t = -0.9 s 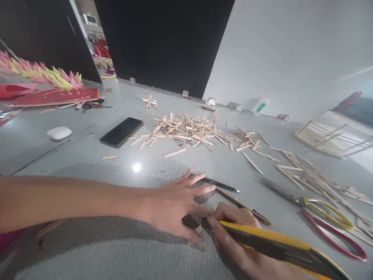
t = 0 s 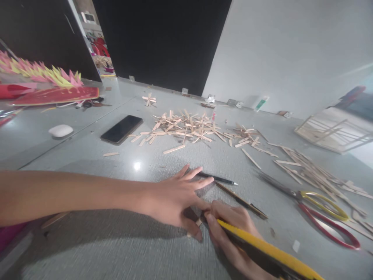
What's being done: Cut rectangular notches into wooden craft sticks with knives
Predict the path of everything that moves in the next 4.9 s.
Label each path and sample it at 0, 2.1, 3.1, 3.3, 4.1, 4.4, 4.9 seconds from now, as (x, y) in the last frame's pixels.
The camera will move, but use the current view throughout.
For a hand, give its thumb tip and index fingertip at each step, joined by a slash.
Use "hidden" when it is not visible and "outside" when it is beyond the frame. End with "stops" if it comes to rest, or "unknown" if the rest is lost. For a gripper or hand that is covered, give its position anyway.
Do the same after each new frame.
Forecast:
yellow and black utility knife: (265, 250) (276, 241) (271, 251) (271, 254) (275, 243) (273, 240) (271, 249)
wooden craft stick: (199, 222) (199, 222) (199, 222) (197, 209) (198, 218) (198, 221) (198, 221)
black pen: (217, 178) (217, 178) (217, 178) (208, 169) (200, 162) stops
left hand: (206, 246)/(214, 222) (205, 253)/(214, 218) (205, 251)/(215, 221) (204, 242)/(213, 201) unknown
right hand: (207, 218)/(215, 237) (205, 213)/(219, 234) (205, 218)/(215, 238) (207, 218)/(219, 239) (205, 210)/(216, 230) stops

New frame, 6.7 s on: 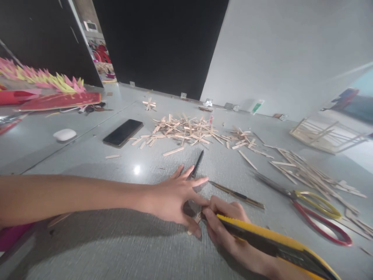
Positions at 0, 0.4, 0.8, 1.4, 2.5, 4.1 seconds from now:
yellow and black utility knife: (269, 241) (266, 238) (267, 237) (266, 236) (266, 235) (229, 246)
wooden craft stick: (198, 219) (197, 219) (197, 219) (197, 219) (197, 219) (191, 202)
left hand: (203, 248)/(216, 213) (203, 247)/(212, 215) (203, 247)/(211, 216) (203, 245)/(211, 215) (203, 247)/(215, 212) (180, 193)/(182, 203)
right hand: (204, 209)/(215, 229) (202, 208)/(214, 227) (202, 210)/(214, 228) (202, 208)/(215, 229) (203, 208)/(215, 227) (214, 216)/(208, 224)

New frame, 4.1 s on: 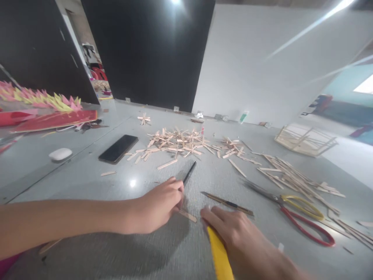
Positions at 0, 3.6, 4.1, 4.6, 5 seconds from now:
yellow and black utility knife: (219, 255) (229, 180) stops
wooden craft stick: (185, 214) (195, 205) (192, 202) (181, 193) (181, 193)
slim carving knife: (228, 204) hidden hidden (200, 221) (201, 220)
left hand: (174, 206)/(177, 215) (184, 211)/(181, 226) (178, 208)/(181, 218) (181, 198)/(174, 212) (180, 199)/(172, 211)

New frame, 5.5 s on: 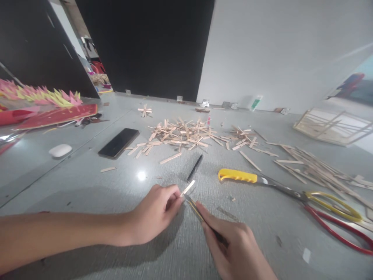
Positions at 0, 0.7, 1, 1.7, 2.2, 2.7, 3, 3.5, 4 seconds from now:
left hand: (182, 200)/(174, 211) (186, 197)/(175, 210) (187, 195)/(175, 210) (184, 198)/(172, 211) (184, 198)/(171, 210) (183, 199)/(169, 210) (181, 200)/(171, 212) (180, 204)/(179, 216) (185, 199)/(174, 214)

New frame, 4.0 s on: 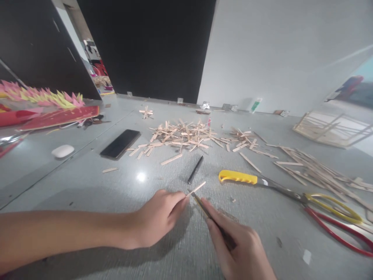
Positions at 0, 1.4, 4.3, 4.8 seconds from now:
wooden craft stick: (193, 191) (191, 193) (191, 188) (188, 185)
left hand: (186, 200)/(175, 215) (185, 200)/(173, 213) (181, 202)/(191, 188) (183, 196)/(188, 195)

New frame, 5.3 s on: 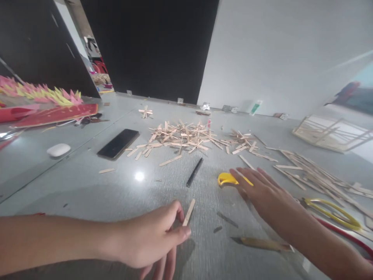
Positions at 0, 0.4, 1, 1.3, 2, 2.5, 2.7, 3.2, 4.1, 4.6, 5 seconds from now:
yellow and black utility knife: (239, 180) (269, 185) (234, 217) (230, 221) (235, 231) (239, 234) (238, 238) (243, 253) (238, 240) (239, 239) (240, 242)
wooden craft stick: (187, 219) (189, 223) (196, 227) stops
left hand: (192, 232)/(185, 233) (192, 236)/(194, 211) (196, 247)/(203, 218) (197, 249)/(204, 218) (198, 250)/(204, 223) (197, 248)/(204, 221) (199, 248)/(204, 223) (198, 248)/(205, 221) (196, 247)/(204, 222) (199, 247)/(205, 222) (196, 246)/(203, 223)
right hand: (253, 191)/(229, 176) (245, 183)/(246, 179) (228, 202)/(230, 208) (227, 205)/(230, 213) (227, 217)/(230, 222) (231, 219)/(231, 226) (229, 220)/(230, 227) (231, 232)/(232, 241) (232, 219)/(239, 229) (230, 218)/(236, 227) (231, 220)/(236, 230)

